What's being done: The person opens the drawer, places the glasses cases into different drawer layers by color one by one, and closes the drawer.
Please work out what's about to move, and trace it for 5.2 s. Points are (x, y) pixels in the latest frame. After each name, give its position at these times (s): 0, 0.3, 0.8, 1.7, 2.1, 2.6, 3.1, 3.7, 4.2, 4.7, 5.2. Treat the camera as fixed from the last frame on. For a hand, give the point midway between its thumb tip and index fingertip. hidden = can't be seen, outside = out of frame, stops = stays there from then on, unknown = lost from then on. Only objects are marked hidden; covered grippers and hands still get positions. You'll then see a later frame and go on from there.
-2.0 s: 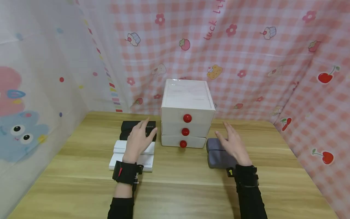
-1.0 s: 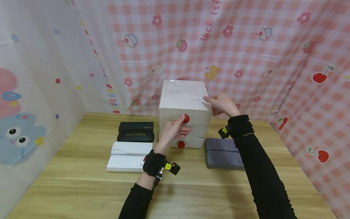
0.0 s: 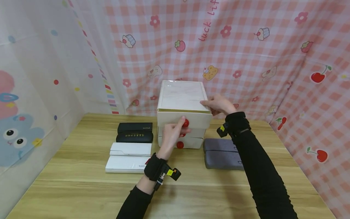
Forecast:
white drawer with red knob: (184, 120) (185, 125) (186, 135) (187, 144) stops
white glasses case with logo: (128, 164) (128, 164) (128, 164) (128, 164) (128, 164) (128, 165) (129, 167) (127, 163) (121, 134) (146, 108) (177, 119)
left hand: (186, 121) (186, 127) (188, 139) (187, 152) (179, 167) (141, 164) (137, 165) (133, 160) (129, 133) (152, 110) (181, 119)

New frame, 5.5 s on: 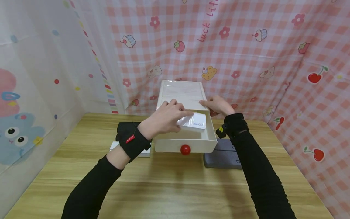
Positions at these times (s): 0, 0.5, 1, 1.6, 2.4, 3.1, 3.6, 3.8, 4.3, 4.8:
left hand: (185, 121) (187, 126) (184, 127) (183, 129) (178, 122) (176, 113) (148, 126) (145, 137) (142, 148) (139, 148)

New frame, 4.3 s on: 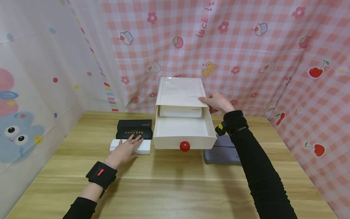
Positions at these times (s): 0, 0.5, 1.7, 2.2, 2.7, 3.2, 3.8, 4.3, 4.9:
white glasses case with flap: (130, 146) (129, 149) (126, 132) (132, 113) (161, 105) (182, 117) (185, 122) (183, 124) (182, 124)
left hand: (142, 145) (139, 145) (134, 131) (138, 113) (166, 108) (186, 117) (189, 124) (188, 125) (187, 121)

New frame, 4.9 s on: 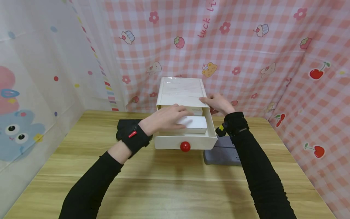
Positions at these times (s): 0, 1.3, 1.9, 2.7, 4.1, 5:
white drawer with red knob: (185, 141) (186, 141) (185, 134) (183, 118) (183, 114) (183, 114)
left hand: (188, 121) (190, 144) (189, 136) (186, 119) (178, 127) (182, 126)

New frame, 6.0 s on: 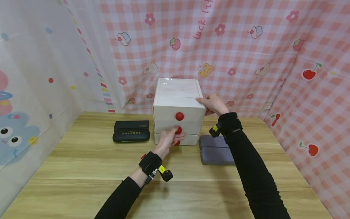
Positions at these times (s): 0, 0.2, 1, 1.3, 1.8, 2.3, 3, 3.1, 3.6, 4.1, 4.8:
white drawer with red knob: (178, 129) (178, 130) (178, 136) (178, 139) (178, 144) (179, 150) (179, 155) stops
left hand: (179, 128) (180, 129) (179, 136) (178, 141) (179, 147) (179, 153) (178, 160) (179, 165) (171, 151) (145, 128) (140, 135)

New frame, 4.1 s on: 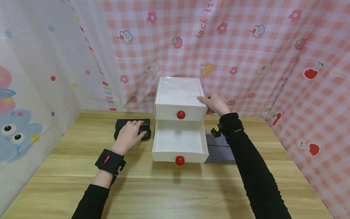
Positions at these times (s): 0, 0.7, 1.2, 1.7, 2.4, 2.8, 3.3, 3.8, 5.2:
black oval glasses case: (132, 134) (133, 135) (133, 135) (131, 130) (140, 124) (164, 127) (179, 133) (178, 134) (178, 126)
left hand: (146, 126) (141, 133) (141, 135) (138, 129) (148, 125) (172, 127) (187, 133) (185, 135) (178, 128)

